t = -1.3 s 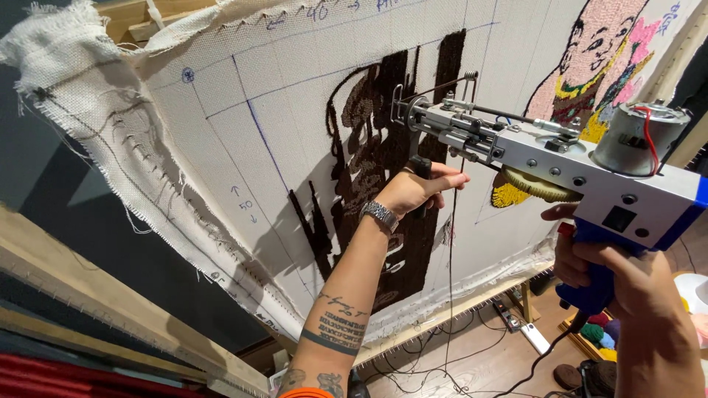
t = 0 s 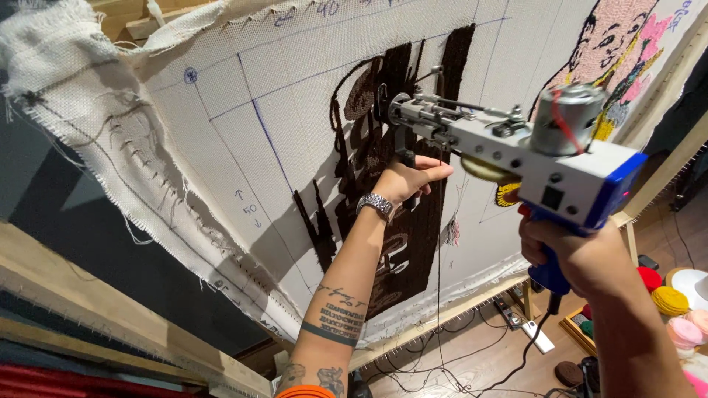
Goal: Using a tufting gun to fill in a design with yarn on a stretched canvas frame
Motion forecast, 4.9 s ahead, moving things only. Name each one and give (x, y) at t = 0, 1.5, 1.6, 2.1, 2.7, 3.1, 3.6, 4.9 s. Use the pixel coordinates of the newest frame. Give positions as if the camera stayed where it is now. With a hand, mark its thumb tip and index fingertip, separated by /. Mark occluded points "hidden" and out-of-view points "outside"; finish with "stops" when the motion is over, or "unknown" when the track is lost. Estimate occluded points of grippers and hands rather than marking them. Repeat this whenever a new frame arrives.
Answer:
silver and blue tufting gun: (529, 163) (510, 143) (515, 147) (575, 174) (616, 189) (589, 179) (559, 165) (548, 165)
dark brown yarn strand: (440, 210) (428, 251) (443, 249) (477, 212) (480, 229) (464, 230) (451, 225) (449, 227)
left hand: (451, 170)/(446, 171) (436, 142)/(434, 134) (439, 145)/(433, 137) (474, 170)/(472, 161) (492, 189)/(492, 191) (477, 192)/(473, 201) (460, 185)/(457, 190) (452, 185)/(445, 191)
right hand: (523, 230)/(527, 208) (506, 203)/(495, 192) (511, 208)/(496, 193) (577, 248)/(556, 218) (629, 273)/(586, 231) (600, 261)/(572, 235) (574, 243)/(541, 212) (559, 246)/(530, 214)

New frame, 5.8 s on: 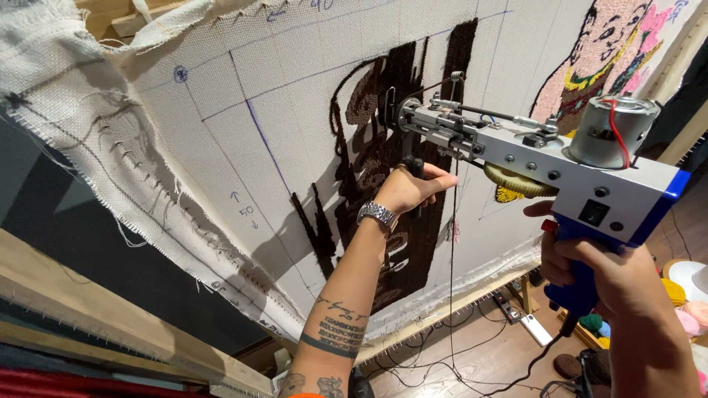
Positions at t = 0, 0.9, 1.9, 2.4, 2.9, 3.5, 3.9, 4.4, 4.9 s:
silver and blue tufting gun: (548, 168) (526, 169) (503, 157) (503, 155) (505, 148) (526, 149) (591, 165) (630, 179) (664, 165)
dark brown yarn strand: (454, 221) (448, 216) (441, 218) (432, 229) (434, 231) (451, 193) (473, 207) (487, 219) (496, 208)
left hand: (456, 179)/(453, 184) (449, 168)/(446, 174) (411, 153)/(412, 150) (421, 146)/(404, 150) (421, 136)/(384, 144) (434, 139)/(432, 142) (481, 160)/(488, 165) (501, 173)/(501, 179) (515, 153)/(506, 168)
right hand: (557, 247)/(532, 210) (530, 234)/(522, 202) (496, 212)/(483, 208) (494, 202)/(483, 193) (495, 195)/(493, 192) (519, 199)/(510, 187) (596, 229)/(564, 202) (640, 248)/(596, 214) (667, 244)/(615, 207)

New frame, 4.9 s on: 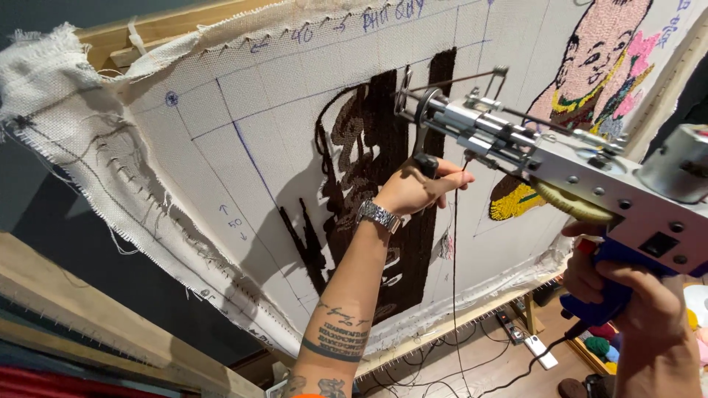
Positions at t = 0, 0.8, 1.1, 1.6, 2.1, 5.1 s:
silver and blue tufting gun: (603, 191) (537, 187) (529, 178) (522, 176) (519, 171) (410, 234)
dark brown yarn strand: (456, 227) (431, 231) (446, 222) (429, 225) (434, 227) (404, 305)
left hand: (470, 175)/(468, 188) (438, 182)/(444, 180) (435, 175)/(440, 171) (431, 171)/(434, 167) (431, 172)/(432, 172) (352, 266)/(364, 255)
right hand: (604, 266)/(564, 229) (542, 256)/(516, 226) (531, 251)/(508, 221) (525, 249)/(505, 225) (523, 243)/(504, 214) (574, 210)/(565, 195)

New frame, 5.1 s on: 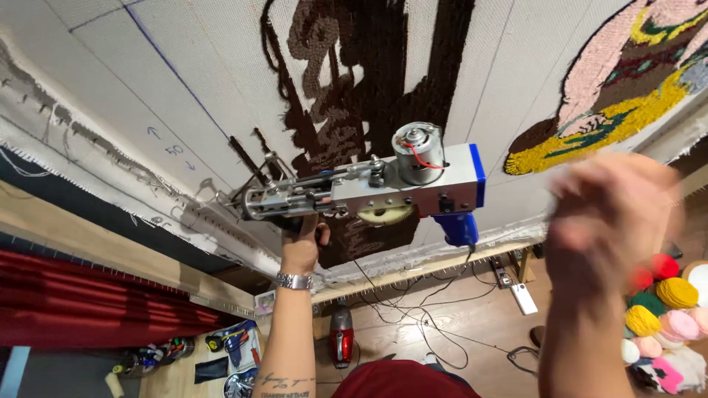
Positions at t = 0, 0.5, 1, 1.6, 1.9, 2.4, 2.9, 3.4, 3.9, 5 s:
silver and blue tufting gun: (387, 190) (455, 198) (266, 190) (349, 193) (364, 194) (376, 194) (448, 181) (557, 159) (625, 152) (534, 98)
dark brown yarn strand: (363, 271) (381, 253) (416, 254) (517, 108) (491, 105) (437, 269) (437, 269) (397, 219) (414, 199) (379, 168)
left hand: (313, 218)/(326, 209) (367, 204)/(368, 216) (224, 227)/(230, 236) (305, 214)/(313, 220) (316, 215)/(323, 219) (318, 219)/(324, 217) (361, 212)/(362, 225) (426, 150)/(430, 147) (432, 109)/(453, 117) (395, 77)/(409, 81)
right hand: (596, 221)/(593, 191) (390, 280)/(383, 284) (566, 285)/(578, 302) (582, 35)/(576, 32) (510, 27)/(495, 28) (470, 203)/(439, 181) (468, 224)/(471, 222) (546, 232)/(534, 225) (591, 256)/(564, 227) (489, 203)/(490, 195)

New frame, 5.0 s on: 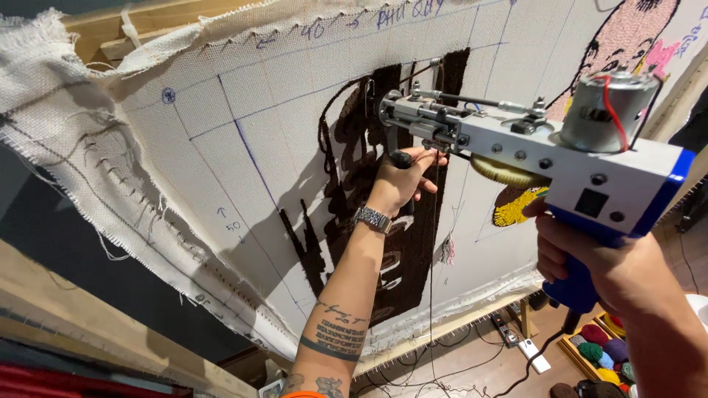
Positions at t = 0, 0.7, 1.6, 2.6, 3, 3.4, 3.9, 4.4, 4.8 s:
silver and blue tufting gun: (542, 157) (505, 175) (509, 165) (553, 167) (605, 184) (660, 178) (632, 184) (617, 185) (617, 187)
dark brown yarn strand: (435, 216) (418, 208) (421, 219) (442, 217) (466, 223) (471, 223) (478, 250) (477, 291) (482, 301)
left hand: (435, 153)/(442, 155) (412, 150)/(413, 154) (411, 137)/(414, 141) (423, 154)/(439, 145) (463, 172)/(468, 147) (492, 172)/(501, 172) (484, 185)/(494, 181) (480, 184)/(484, 176) (485, 195)/(483, 189)
right hand: (538, 222)/(533, 218) (486, 235)/(480, 227) (489, 227)/(482, 221) (544, 239)/(525, 221) (593, 255)/(565, 231) (627, 267)/(603, 238) (613, 266)/(603, 248) (625, 272)/(627, 269) (623, 280)/(625, 275)

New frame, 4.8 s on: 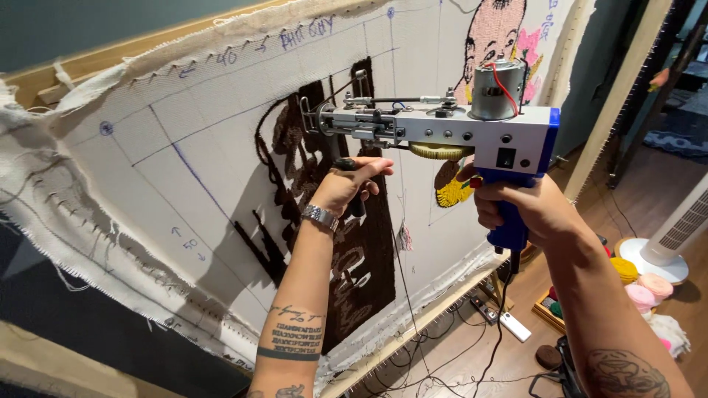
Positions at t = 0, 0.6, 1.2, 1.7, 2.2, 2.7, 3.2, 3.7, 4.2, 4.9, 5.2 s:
silver and blue tufting gun: (462, 132) (449, 123) (437, 121) (427, 122) (407, 138) (426, 133) (432, 128) (435, 121) (431, 123) (442, 134) (442, 134)
dark brown yarn strand: (398, 243) (384, 231) (381, 229) (380, 232) (372, 223) (372, 218) (377, 218) (390, 218) stops
left hand: (386, 162)/(388, 160) (377, 166)/(373, 173) (370, 166)/(364, 173) (367, 167)/(362, 171) (360, 149)/(360, 148) (364, 149)/(365, 150) (371, 144)/(367, 149) (379, 143)/(372, 150) (379, 141)/(371, 146) (382, 146)/(372, 147) (383, 145)/(376, 146)
right hand: (470, 191)/(472, 188) (458, 184)/(443, 173) (447, 179)/(435, 172) (437, 186)/(434, 174) (422, 192)/(420, 192) (424, 189)/(427, 187) (446, 195)/(442, 186) (462, 186)/(450, 174) (459, 186)/(449, 172) (466, 193)/(466, 188) (461, 190)/(462, 189)

